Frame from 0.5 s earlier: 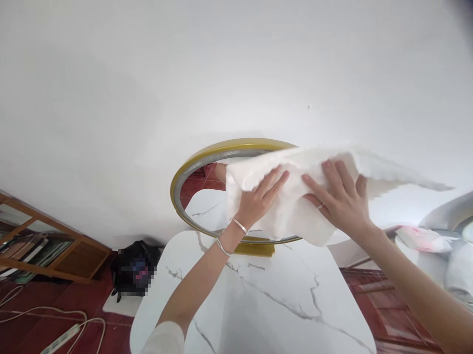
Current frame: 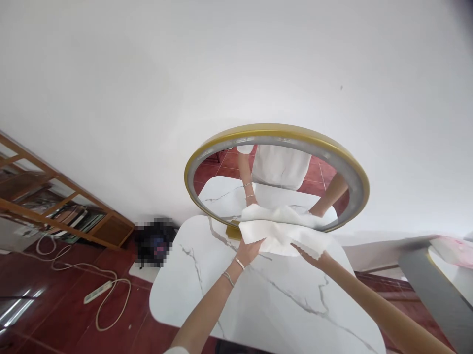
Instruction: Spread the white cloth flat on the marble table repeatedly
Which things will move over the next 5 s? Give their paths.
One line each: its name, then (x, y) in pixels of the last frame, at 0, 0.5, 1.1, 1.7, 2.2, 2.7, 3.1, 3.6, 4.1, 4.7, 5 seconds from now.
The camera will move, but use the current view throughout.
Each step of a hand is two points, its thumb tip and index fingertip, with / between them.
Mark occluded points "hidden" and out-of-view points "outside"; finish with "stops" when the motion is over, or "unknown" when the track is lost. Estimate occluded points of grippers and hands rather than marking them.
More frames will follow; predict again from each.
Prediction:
white cloth: (284, 236) (263, 243) (258, 249) (247, 270) (249, 271) (247, 269) (234, 292) (228, 297) stops
left hand: (262, 242)/(267, 239) (239, 243)/(232, 236) (229, 241)/(227, 240) (214, 252)/(215, 248) (218, 257)/(219, 248) (213, 258)/(218, 247) (186, 273)/(189, 269) (197, 288)/(201, 291) (198, 290)/(201, 292) (193, 289)/(194, 292) (186, 286)/(189, 290)

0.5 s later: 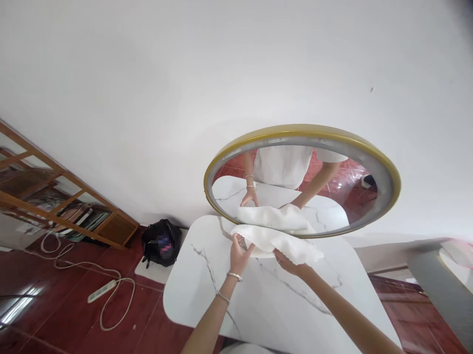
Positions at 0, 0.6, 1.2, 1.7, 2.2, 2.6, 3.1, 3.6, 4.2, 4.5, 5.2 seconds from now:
white cloth: (277, 243) (272, 249) (263, 270) (264, 271) (262, 269) (255, 291) (244, 297) (244, 298) (245, 297) (244, 297) (286, 288)
left hand: (252, 243)/(244, 236) (244, 241)/(240, 240) (231, 252)/(230, 248) (235, 257)/(233, 247) (229, 258)/(231, 246) (207, 272)/(209, 268) (214, 287)/(217, 290) (215, 289)/(216, 291) (209, 289)/(209, 292) (203, 285)/(205, 290) (220, 280)/(224, 273)
right hand: (279, 248)/(289, 241) (293, 265)/(304, 256) (294, 289)/(298, 278) (263, 293)/(264, 294) (267, 285)/(270, 288) (312, 309)/(319, 292) (277, 289)/(280, 293) (280, 289)/(274, 282) (285, 291)/(283, 292) (288, 287)/(291, 288) (368, 310)/(361, 290)

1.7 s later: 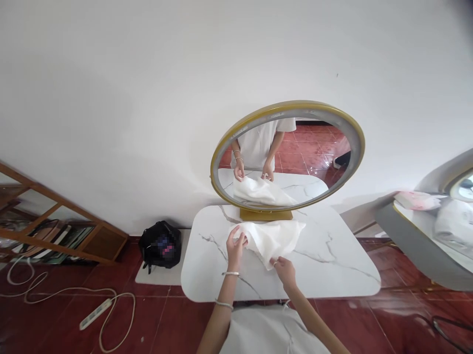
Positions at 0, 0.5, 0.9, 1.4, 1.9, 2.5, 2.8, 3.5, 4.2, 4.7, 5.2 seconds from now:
white cloth: (271, 241) (269, 239) (269, 251) (258, 265) (258, 266) (259, 265) (259, 263) (296, 235) (335, 255) (319, 256) (312, 236)
left hand: (245, 231)/(240, 227) (239, 234)/(238, 226) (226, 243)/(225, 242) (230, 262)/(233, 265) (231, 264)/(232, 266) (226, 265)/(225, 269) (221, 261)/(222, 266) (242, 240)/(243, 237) (295, 224)/(285, 214) (299, 231)/(294, 218) (293, 209)/(289, 207)
right hand: (272, 261)/(273, 262) (275, 253)/(277, 255) (316, 253)/(318, 241) (284, 253)/(287, 256) (286, 252)/(281, 249) (291, 253)/(289, 255) (293, 247)/(295, 249) (355, 234)/(348, 226) (361, 219)/(356, 213) (323, 241)/(322, 229) (296, 214)/(296, 208)

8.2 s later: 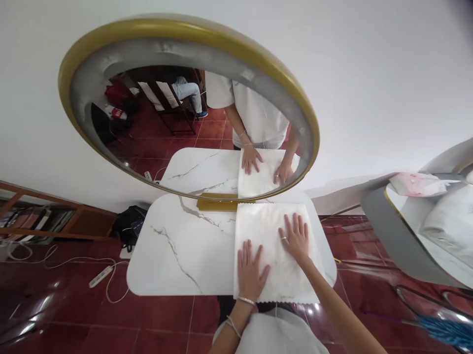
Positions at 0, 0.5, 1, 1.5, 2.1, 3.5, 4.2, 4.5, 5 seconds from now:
white cloth: (275, 252) (210, 255) (220, 251) (185, 236) (176, 239) (177, 251) (199, 256) (243, 258) (257, 268)
left hand: (269, 268)/(263, 247) (201, 269)/(198, 251) (219, 226)/(217, 210) (185, 213)/(183, 201) (166, 220)/(164, 210) (163, 255)/(163, 241) (184, 256)/(183, 241) (228, 257)/(229, 241) (230, 222)/(231, 216)
right hand: (283, 229)/(288, 215) (222, 232)/(223, 218) (233, 229)/(240, 215) (195, 215)/(197, 201) (170, 241)/(171, 227) (177, 257)/(176, 239) (200, 258)/(198, 242) (243, 262)/(244, 245) (257, 278)/(259, 258)

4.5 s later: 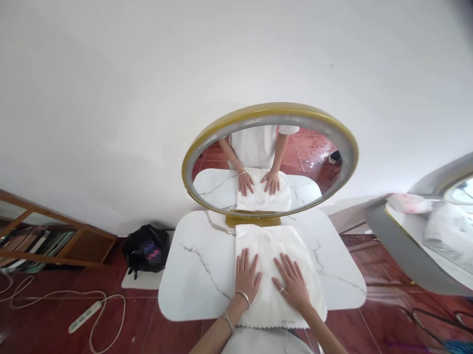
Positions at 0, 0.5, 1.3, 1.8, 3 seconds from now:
white cloth: (275, 274) (292, 283) (300, 294) (316, 276) (309, 158)
left hand: (259, 275)/(259, 257) (260, 237)/(259, 231) (268, 262)/(268, 266) (257, 230)/(256, 233) (334, 131)/(335, 122)
right hand: (275, 279)/(275, 260) (292, 295)/(292, 273) (321, 272)/(327, 278) (373, 256)/(365, 255) (336, 160)/(354, 141)

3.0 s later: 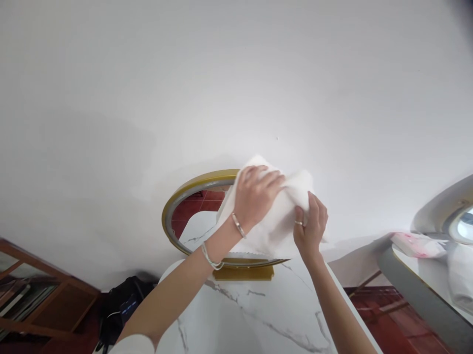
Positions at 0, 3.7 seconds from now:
white cloth: (272, 208) (248, 209)
left hand: (283, 188)/(285, 180) (236, 214)/(232, 212)
right hand: (299, 210)/(308, 193) (245, 211)/(245, 206)

